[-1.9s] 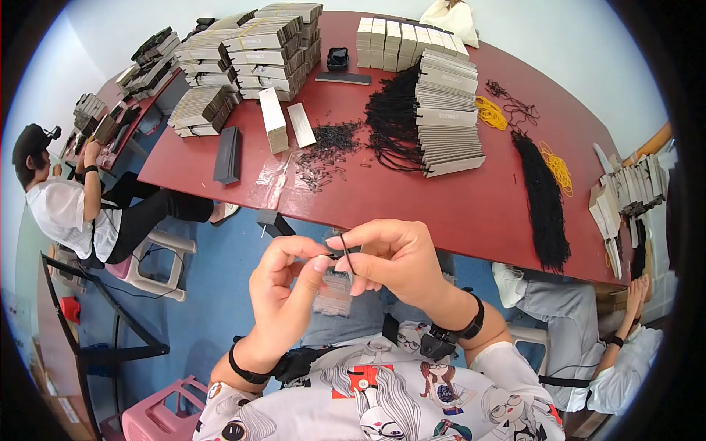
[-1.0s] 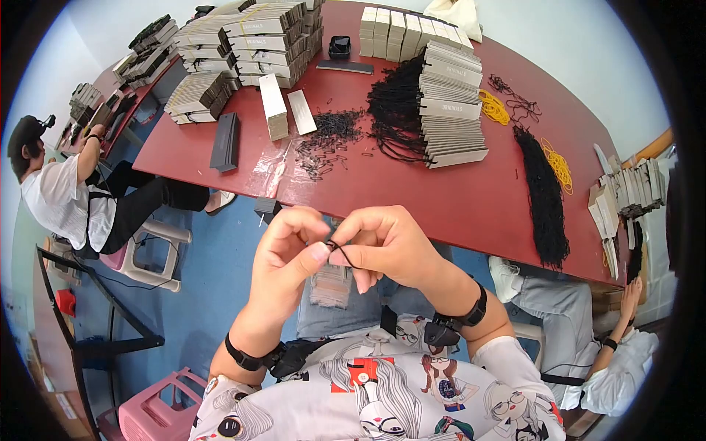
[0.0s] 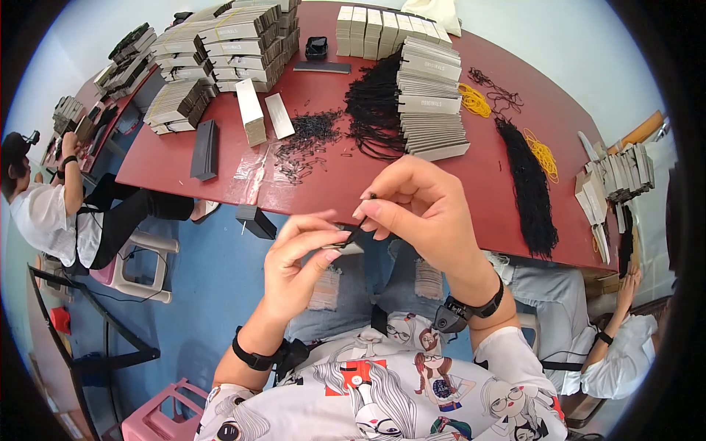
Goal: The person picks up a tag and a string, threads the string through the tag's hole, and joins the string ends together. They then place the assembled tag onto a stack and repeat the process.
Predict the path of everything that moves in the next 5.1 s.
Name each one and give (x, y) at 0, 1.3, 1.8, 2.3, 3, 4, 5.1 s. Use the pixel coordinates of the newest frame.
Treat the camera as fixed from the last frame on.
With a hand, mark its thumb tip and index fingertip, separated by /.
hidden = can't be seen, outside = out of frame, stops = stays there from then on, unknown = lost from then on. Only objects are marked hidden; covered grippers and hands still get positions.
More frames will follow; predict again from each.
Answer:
grey paper hang tag: (344, 247) (375, 284) (383, 256) (434, 216) (429, 105) stops
black string: (359, 227) (400, 200) (352, 212) (375, 190) hidden hidden hidden
left hand: (337, 254)/(344, 236) (370, 269)/(380, 241) (367, 244)/(369, 213) (333, 160)/(344, 158) (339, 160)/(340, 152) (351, 162)/(357, 153) (346, 163)/(351, 154)
right hand: (369, 206)/(372, 202) (437, 152)/(429, 153) (401, 189)/(395, 167) (450, 219)/(456, 220) (444, 107)/(454, 95) (537, 171)/(540, 177) (550, 114)/(542, 126)

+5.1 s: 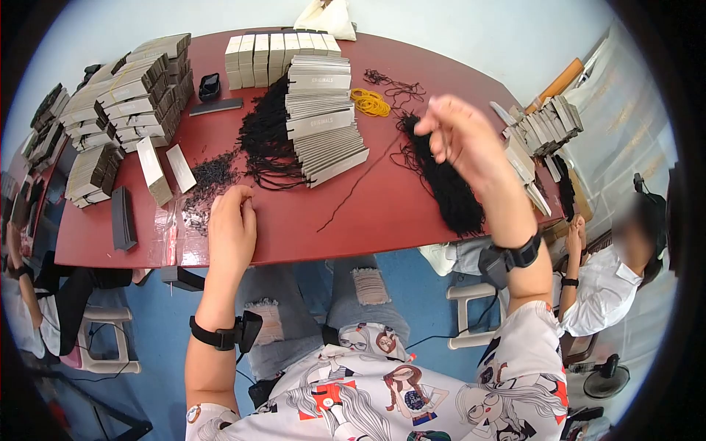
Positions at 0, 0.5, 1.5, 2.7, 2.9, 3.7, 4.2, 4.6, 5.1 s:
black string: (362, 179) (355, 210) (343, 213) (286, 258) (297, 271) (299, 277) (273, 251) (261, 239) (269, 259)
small black safety pin: hidden hidden hidden (265, 264) (275, 275) (280, 280) hidden hidden hidden
left hand: (245, 204)/(248, 195) (248, 204)/(250, 195) (248, 208)/(255, 203) (262, 270)/(259, 258) (271, 280)/(267, 266) (277, 288)/(273, 274) (239, 265)/(232, 252) (251, 260)/(248, 250) (248, 268)/(242, 257)
right hand: (439, 102)/(432, 115) (376, 193)/(362, 195) (346, 217)/(348, 209) (295, 264)/(293, 262) (292, 276)/(291, 271) (290, 285)/(290, 280) (282, 261)/(280, 258) (272, 246)/(270, 243) (270, 264)/(272, 260)

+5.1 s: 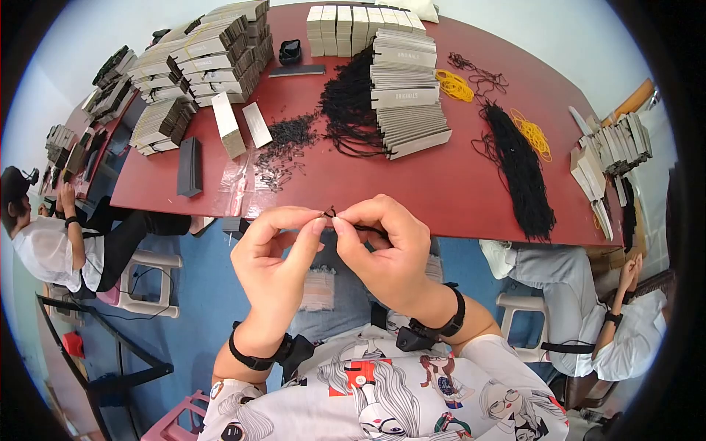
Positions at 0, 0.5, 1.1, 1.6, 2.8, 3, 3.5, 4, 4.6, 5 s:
black string: (342, 219) (344, 230) (328, 240) (358, 203) (329, 230) (337, 238) (334, 227) (328, 227) (324, 230) (325, 235)
small black safety pin: hidden hidden (326, 250) (316, 223) (328, 230) hidden hidden hidden hidden hidden
left hand: (317, 225)/(313, 213) (317, 234)/(311, 223) (319, 243)/(320, 227) (312, 219)/(310, 214) (323, 231)/(317, 225) (324, 236)/(325, 231) (326, 226)/(321, 221) (322, 234)/(320, 226) (313, 231)/(318, 225) (313, 244)/(309, 236)
right hand: (341, 225)/(345, 220) (338, 232)/(342, 227) (341, 238)/(340, 232) (343, 222)/(351, 215) (340, 236)/(344, 228) (347, 240)/(348, 233) (338, 229)/(338, 224) (336, 227)/(338, 219) (343, 233)/(342, 223) (354, 226)/(353, 224)

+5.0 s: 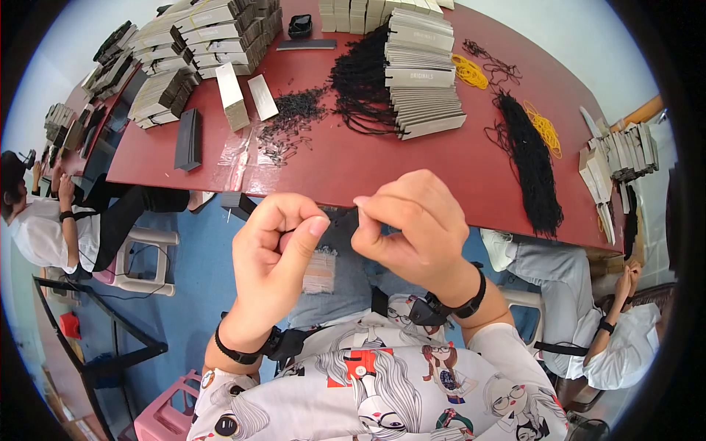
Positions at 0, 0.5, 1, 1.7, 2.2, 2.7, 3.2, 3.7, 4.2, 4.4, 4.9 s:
black string: (336, 214) (223, 259) (192, 284) (218, 250) (223, 231) (244, 225) (237, 233) (235, 236) (248, 244) (273, 238) (332, 230)
grey and black paper hang tag: (229, 85) (229, 85) (215, 75) (250, 227) (256, 218) (260, 219) (247, 240) (248, 258) (270, 259) (292, 259) (323, 244)
left hand: (322, 223)/(318, 215) (206, 292)/(211, 285) (185, 287)/(182, 284) (223, 251)/(223, 245) (219, 222)/(225, 218) (246, 227)/(244, 223) (228, 243)/(232, 232) (224, 251)/(233, 232) (223, 249)/(234, 244) (249, 249)/(258, 244) (301, 242)/(303, 232)
right hand: (368, 207)/(369, 204) (281, 213)/(281, 206) (216, 88)/(242, 76) (265, 235)/(265, 226) (271, 229)/(270, 218) (271, 230)/(270, 217) (249, 256)/(257, 246) (264, 266)/(259, 252) (258, 234)/(247, 227) (282, 243)/(277, 234) (353, 211)/(352, 221)

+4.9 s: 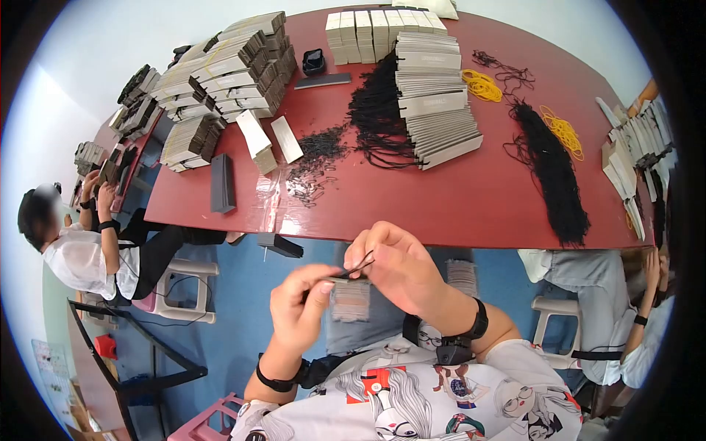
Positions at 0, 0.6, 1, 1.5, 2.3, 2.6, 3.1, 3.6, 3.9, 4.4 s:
black string: (355, 268) (353, 279) (331, 280) (352, 261) (320, 256) (325, 239) (366, 163) hidden hidden hidden
grey and black paper hang tag: (347, 281) (374, 297) (363, 293) (351, 290) (378, 274) (386, 264) (447, 174) (426, 49) (427, 58) (429, 61)
left hand: (329, 280)/(330, 270) (306, 280)/(313, 257) (316, 288)/(312, 251) (354, 307)/(359, 271) (342, 286)/(348, 246) (344, 247)/(366, 241) (328, 153)/(350, 152) (347, 90)/(328, 66) (329, 170)/(321, 157) (332, 184)/(329, 180)
right hand: (371, 252)/(371, 260) (415, 229)/(401, 239) (339, 284)/(330, 269) (358, 262)/(355, 259) (383, 303)/(381, 246) (388, 291)/(394, 251) (461, 175)/(461, 167) (429, 60)/(432, 54) (433, 54)/(437, 44) (509, 151)/(511, 142)

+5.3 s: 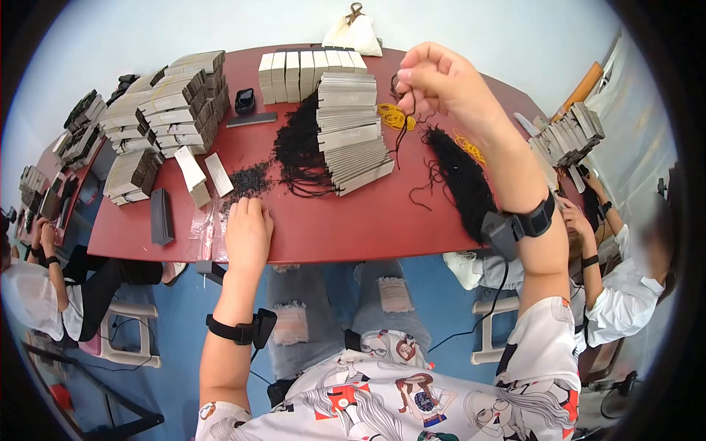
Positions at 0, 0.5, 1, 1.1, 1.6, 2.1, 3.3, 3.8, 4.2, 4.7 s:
black string: (403, 123) (400, 226) (364, 207) (365, 218) (362, 233) (316, 242) (298, 270) (294, 263) stops
left hand: (263, 213)/(259, 210) (258, 213)/(256, 212) (250, 210)/(252, 202) (251, 211)/(253, 203) (251, 210)/(254, 202) (307, 261)/(304, 243) (292, 276)/(293, 264) (293, 277)/(277, 255) (278, 272)/(275, 265) (285, 283)/(279, 275)
right hand: (408, 73)/(407, 70) (411, 199)/(413, 188) (368, 168)/(370, 152) (381, 188)/(383, 174) (373, 234)/(375, 224) (325, 244)/(324, 246) (304, 277)/(302, 275) (300, 266)/(299, 265) (305, 268)/(308, 266) (300, 275)/(301, 268)

